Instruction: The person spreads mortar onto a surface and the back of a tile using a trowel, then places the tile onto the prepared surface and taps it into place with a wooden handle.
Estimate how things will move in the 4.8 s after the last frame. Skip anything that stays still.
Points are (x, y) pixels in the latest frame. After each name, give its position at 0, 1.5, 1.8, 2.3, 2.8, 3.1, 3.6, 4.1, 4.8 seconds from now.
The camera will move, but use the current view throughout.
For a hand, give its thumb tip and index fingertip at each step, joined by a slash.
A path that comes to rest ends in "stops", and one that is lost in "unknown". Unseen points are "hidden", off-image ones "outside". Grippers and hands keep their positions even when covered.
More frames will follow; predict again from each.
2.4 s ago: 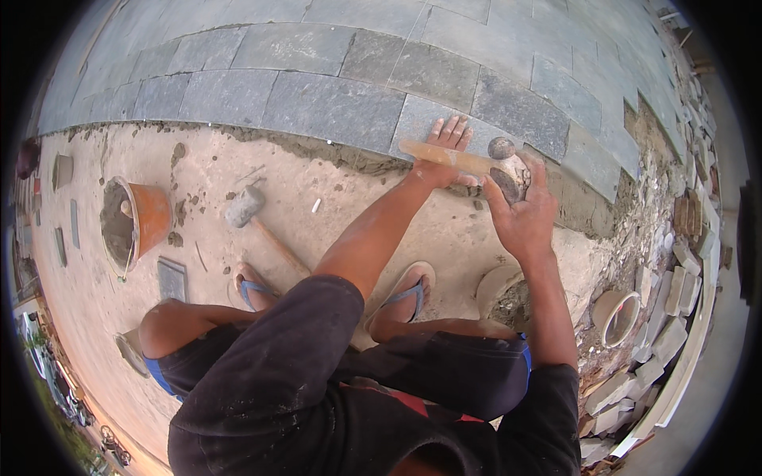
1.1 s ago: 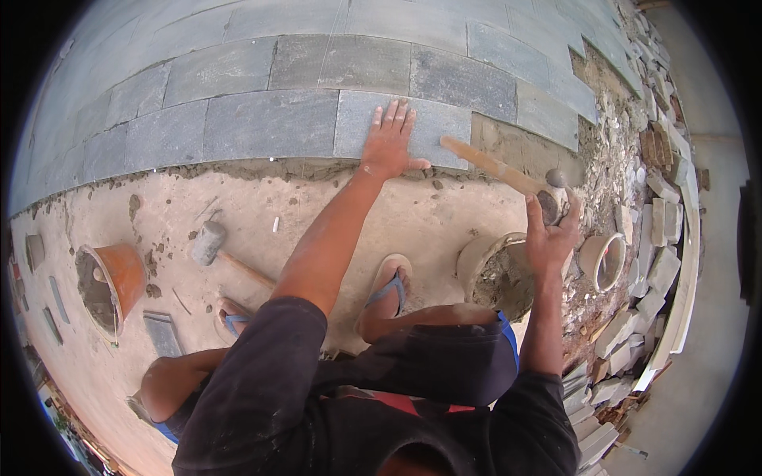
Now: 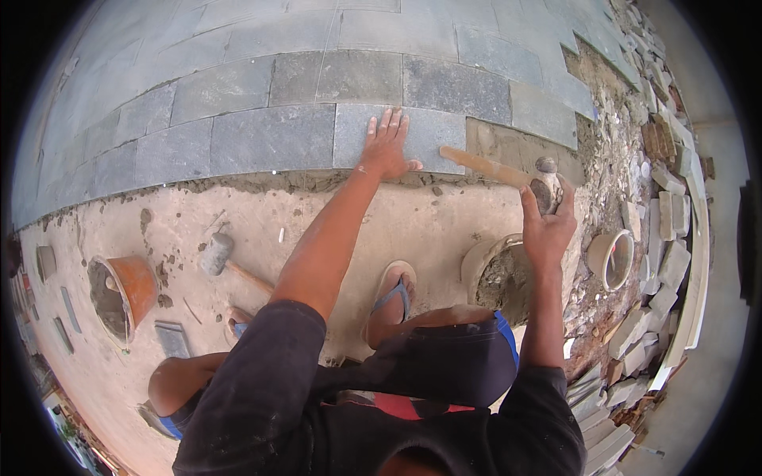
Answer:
metal hammer with long wooden handle: (510, 176) (410, 144) (414, 137) (422, 125) (442, 116) (524, 124) (513, 158) (508, 176) (504, 171)
right hand: (530, 187)/(558, 175) (425, 162)/(455, 130) (434, 150)/(463, 121) (441, 135)/(471, 109) (463, 128)/(497, 106) (541, 151)/(572, 146) (532, 175)/(553, 172) (532, 194)/(553, 189) (525, 187)/(551, 178)

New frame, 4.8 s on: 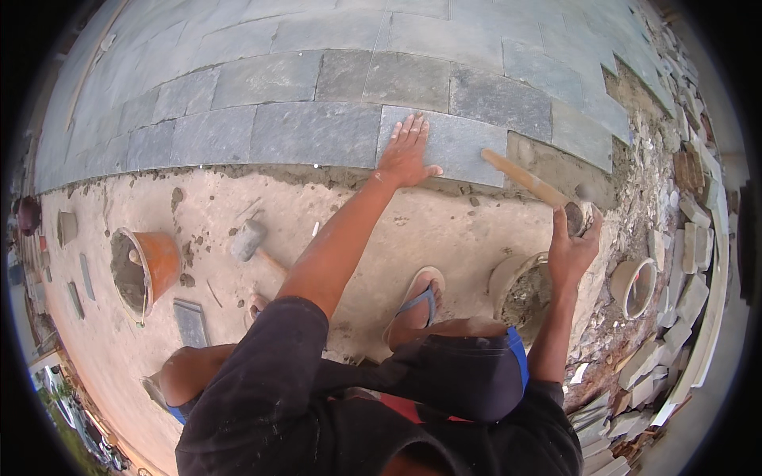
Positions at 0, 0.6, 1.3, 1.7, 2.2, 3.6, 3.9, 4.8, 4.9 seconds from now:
metal hammer with long wooden handle: (542, 190) (515, 182) (520, 178) (516, 175) (514, 175) (497, 167) (496, 171) (534, 183) (537, 186)
right hand: (560, 207)/(585, 200) (540, 202)/(566, 191) (540, 194)/(564, 184) (531, 192)/(557, 181) (531, 191)/(555, 180) (508, 188)/(537, 175) (512, 190)/(542, 178) (550, 210)/(570, 206) (554, 209)/(576, 205)

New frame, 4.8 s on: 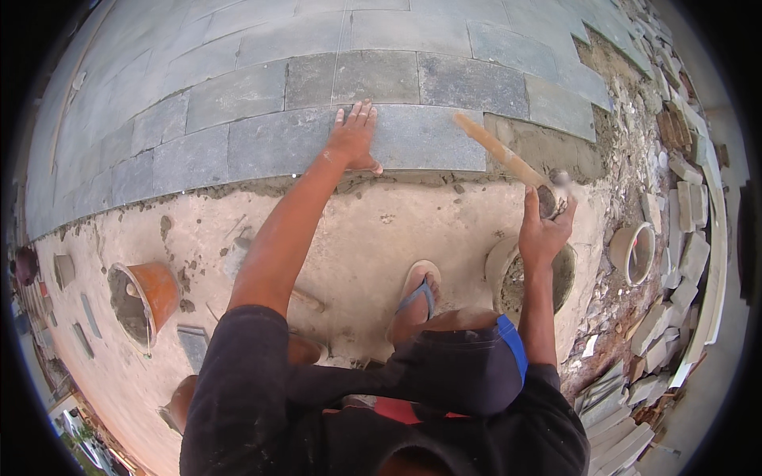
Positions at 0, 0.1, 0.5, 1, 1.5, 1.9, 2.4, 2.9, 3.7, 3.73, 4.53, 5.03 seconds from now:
metal hammer with long wooden handle: (514, 163) (518, 166) (528, 168) (506, 200) (461, 200) (457, 209) (406, 244) (402, 234) (406, 249) (405, 248) (411, 247) (456, 239)
left hand: (377, 170)/(372, 108) (377, 170)/(373, 108) (377, 169)/(372, 109) (361, 174)/(356, 144) (366, 192)/(361, 159) (363, 191)/(358, 159) (280, 175)/(270, 152) (181, 209)/(170, 185) (219, 238)/(207, 215) (223, 229)/(211, 205) (318, 136)/(302, 107) (318, 137)/(299, 106)
right hand: (535, 188)/(556, 181) (539, 187)/(562, 179) (550, 193)/(570, 189) (531, 225)/(550, 214) (477, 219)/(503, 198) (483, 230)/(505, 211) (440, 236)/(447, 231) (434, 229)/(446, 231) (435, 236)/(443, 219) (433, 238)/(441, 220) (441, 249)/(456, 225) (493, 256)/(500, 237)

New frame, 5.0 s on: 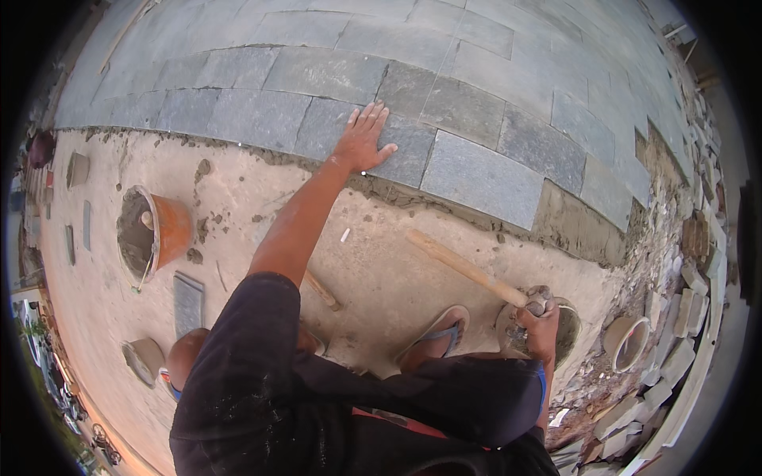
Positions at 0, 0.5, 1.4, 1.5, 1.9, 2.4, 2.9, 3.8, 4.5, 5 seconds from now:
metal hammer with long wooden handle: (491, 283) (505, 179) (459, 158) (458, 160) (438, 132) (353, 124) (354, 122) (349, 127) (440, 107) (523, 202)
right hand: (519, 309)/(529, 293) (529, 200)/(549, 184) (479, 182)/(499, 159) (478, 183)/(498, 161) (460, 155)/(478, 129) (371, 144)/(379, 113) (369, 142)/(381, 113) (368, 141)/(377, 113) (470, 132)/(494, 108) (544, 227)/(565, 216)

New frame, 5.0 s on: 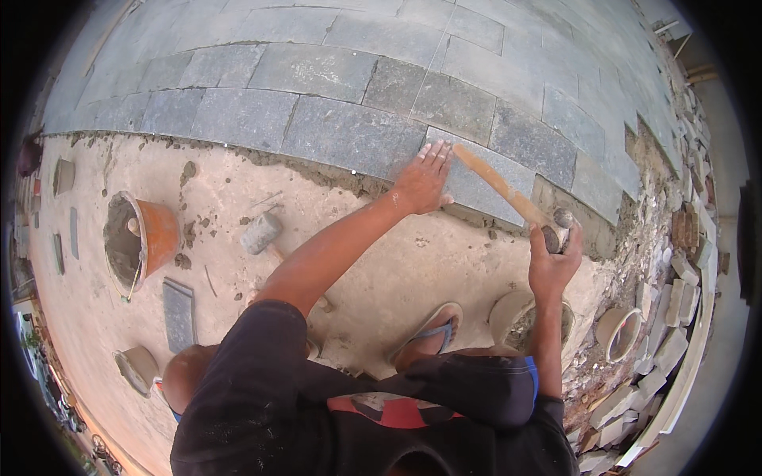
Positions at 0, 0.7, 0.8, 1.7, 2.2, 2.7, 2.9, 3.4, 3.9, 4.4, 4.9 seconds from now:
metal hammer with long wooden handle: (517, 200) (519, 181) (537, 186) (541, 220) (558, 229) (570, 234) (563, 237) (560, 246) (566, 253) (540, 247) (513, 289)
left hand: (453, 192)/(448, 148) (475, 189)/(462, 144) (475, 188)/(460, 139) (475, 190)/(459, 137) unknown
right hand: (538, 225)/(559, 213) (533, 212)/(556, 201) (550, 222)/(573, 214) (542, 250)/(560, 244) (563, 252)/(577, 249) (569, 257)/(583, 255) (561, 263)/(576, 260) (559, 267)/(571, 264) (552, 268)/(566, 264) (518, 261)/(536, 255) (508, 289)/(519, 281)

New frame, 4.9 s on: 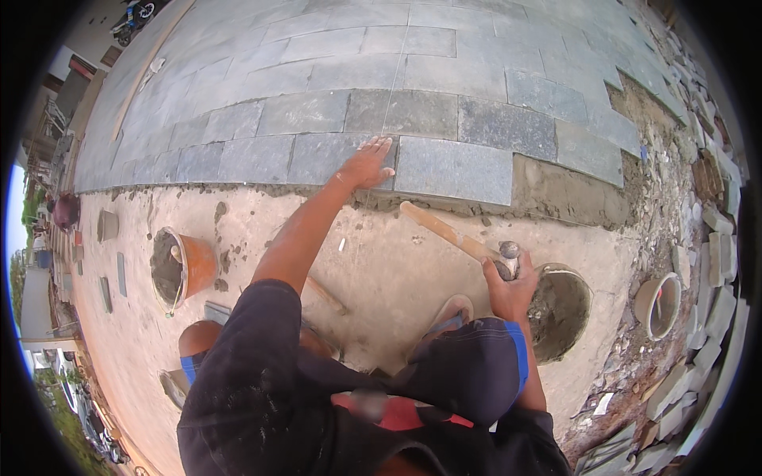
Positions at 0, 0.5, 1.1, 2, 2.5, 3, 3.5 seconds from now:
metal hammer with long wooden handle: (468, 245) (466, 269) (461, 269) (448, 273) stops
left hand: (391, 172)/(388, 140) (267, 182)/(262, 158) (296, 313)/(293, 296) (385, 286)/(392, 277) (394, 244)/(394, 244) (397, 250)/(395, 244) (376, 257)/(372, 240)
right hand: (488, 259)/(502, 251) (486, 266)/(499, 253) (488, 240)/(493, 236) (543, 260)/(550, 250) (590, 326)/(604, 325) (579, 333)/(580, 332) (610, 301)/(615, 298)

